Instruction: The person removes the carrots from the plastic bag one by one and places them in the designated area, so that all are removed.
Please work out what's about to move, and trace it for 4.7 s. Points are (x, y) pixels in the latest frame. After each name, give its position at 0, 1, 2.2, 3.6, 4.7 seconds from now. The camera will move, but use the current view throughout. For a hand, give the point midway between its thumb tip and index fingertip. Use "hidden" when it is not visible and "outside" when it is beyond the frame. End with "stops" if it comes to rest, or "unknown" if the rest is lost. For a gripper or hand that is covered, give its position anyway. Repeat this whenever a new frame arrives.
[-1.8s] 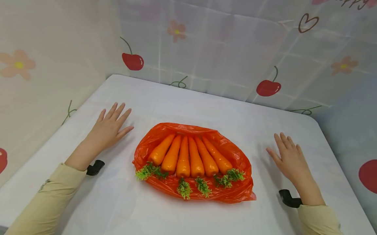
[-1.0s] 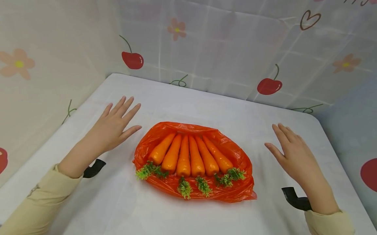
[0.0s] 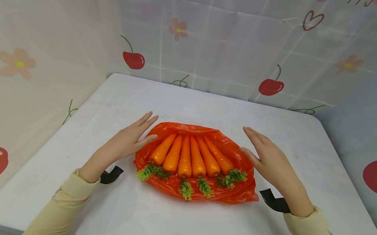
orange carrot with green top: (221, 159) (221, 159) (222, 159) (221, 156) (256, 109)
left hand: (158, 128) (158, 134) (156, 137) stops
right hand: (244, 141) (229, 148) (224, 162) (226, 163) (250, 119)

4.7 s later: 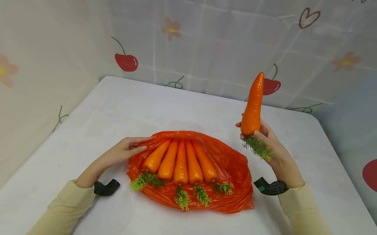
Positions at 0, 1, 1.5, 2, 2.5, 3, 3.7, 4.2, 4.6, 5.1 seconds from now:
orange carrot with green top: (253, 112) (208, 109) (207, 115) (202, 115) (198, 119) stops
right hand: (247, 123) (207, 115) (205, 117) (202, 118) (205, 116) (209, 117) (215, 142) (205, 161) stops

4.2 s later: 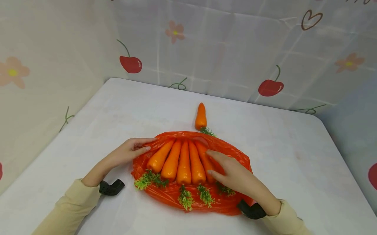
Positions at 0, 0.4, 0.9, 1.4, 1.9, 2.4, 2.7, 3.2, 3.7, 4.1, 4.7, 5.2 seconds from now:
orange carrot with green top: (208, 164) (208, 164) (208, 163) (207, 164) (210, 161) (228, 134) (235, 115) (226, 114) (223, 117) (220, 119) stops
right hand: (208, 161) (207, 166) (207, 164) (205, 166) (210, 163) (230, 136) (236, 117) (226, 115) (221, 118) (219, 121) (218, 120) (222, 116)

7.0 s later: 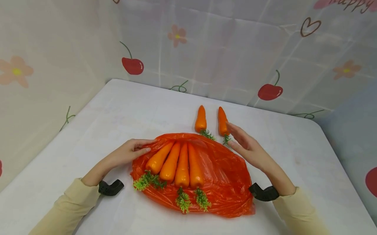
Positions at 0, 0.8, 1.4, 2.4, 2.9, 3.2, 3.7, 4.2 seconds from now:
orange carrot with green top: (195, 169) (195, 169) (195, 169) (193, 169) (203, 156) (226, 136) (246, 123) (241, 123)
right hand: (228, 133) (198, 166) (194, 170) (191, 174) (203, 162) (226, 142) (248, 125) (241, 124)

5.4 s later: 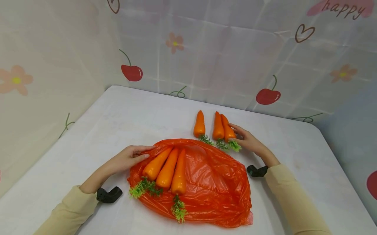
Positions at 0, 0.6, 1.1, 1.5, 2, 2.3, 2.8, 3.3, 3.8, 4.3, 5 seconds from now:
right hand: (230, 131) (227, 130) (230, 127) (237, 124) (239, 127) (225, 137) (196, 161) (182, 176) (179, 177) (174, 176) (177, 174)

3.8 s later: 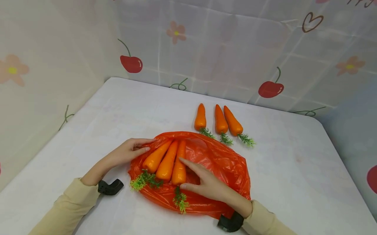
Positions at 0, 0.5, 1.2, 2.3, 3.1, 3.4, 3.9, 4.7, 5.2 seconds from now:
orange carrot with green top: (180, 166) (179, 165) (180, 164) (229, 128) (256, 111) (248, 114) (243, 120) (232, 125) (232, 125)
right hand: (181, 171) (176, 171) (179, 168) (232, 133) (258, 112) (251, 114) (245, 120) (235, 125) (236, 124)

